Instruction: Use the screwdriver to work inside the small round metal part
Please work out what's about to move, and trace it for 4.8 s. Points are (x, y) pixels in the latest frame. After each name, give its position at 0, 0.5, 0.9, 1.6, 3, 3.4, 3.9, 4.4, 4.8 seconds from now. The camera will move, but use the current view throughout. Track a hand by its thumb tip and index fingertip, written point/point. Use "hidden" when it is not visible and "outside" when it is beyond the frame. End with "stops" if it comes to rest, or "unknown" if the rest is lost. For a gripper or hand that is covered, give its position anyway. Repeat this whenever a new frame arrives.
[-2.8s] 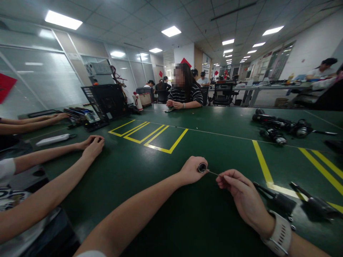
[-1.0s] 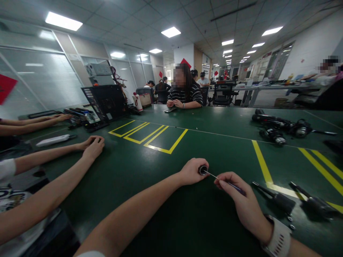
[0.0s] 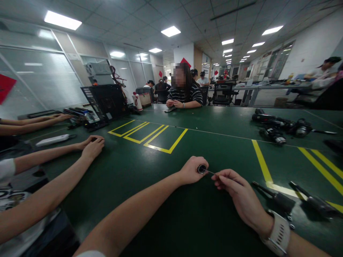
right hand: (220, 176)/(217, 177) (222, 175)/(220, 177) (222, 175)/(221, 178) (222, 178)/(221, 182) (221, 174)/(218, 176) (219, 177)/(217, 180) (221, 175)/(219, 177) (222, 174)/(219, 176) (224, 173)/(222, 176)

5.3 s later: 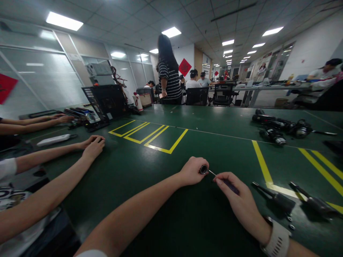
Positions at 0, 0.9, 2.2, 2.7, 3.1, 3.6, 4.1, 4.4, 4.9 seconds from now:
purple-handled screwdriver: (223, 182) (224, 177) (230, 183) (236, 182) (234, 181) (237, 181) (215, 184) (209, 193) (226, 178)
round dark metal part with shaft: (203, 170) (202, 169) (204, 174) (204, 172) (202, 169) (205, 175) (194, 158) (192, 157) (199, 167)
left hand: (208, 174)/(208, 170) (209, 175)/(206, 171) (206, 172)/(207, 174) (211, 174)/(210, 175) (207, 173)/(207, 170) (212, 183)/(212, 178) (201, 161)/(196, 156) (197, 160)/(195, 153) (197, 174)/(206, 166)
right hand: (218, 180)/(215, 181) (221, 174)/(219, 176) (222, 177)/(222, 183) (225, 172)/(230, 183) (225, 171)/(229, 182) (231, 169)/(234, 181) (210, 188)/(207, 180) (207, 201)/(201, 190) (219, 177)/(217, 174)

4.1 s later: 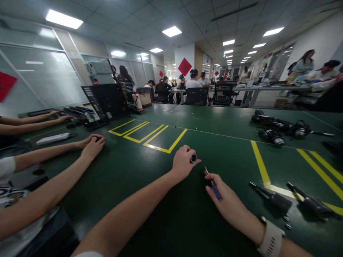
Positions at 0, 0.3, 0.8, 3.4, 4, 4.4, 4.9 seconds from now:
purple-handled screwdriver: (213, 183) (207, 192) (224, 178) hidden (211, 181) (245, 182) (239, 192)
round dark metal part with shaft: (193, 158) (191, 157) (197, 167) (264, 179) stops
round dark metal part with shaft: (276, 200) (276, 200) (276, 200) hidden (202, 175) (210, 187) (201, 168)
left hand: (199, 161)/(195, 156) (196, 160)/(193, 153) (196, 174)/(204, 166) (245, 159)/(250, 157) (195, 166)/(198, 165) (214, 197)/(219, 183) (205, 178)/(203, 165)
right hand: (208, 188)/(205, 180) (204, 201)/(199, 189) (217, 177)/(215, 174) unknown

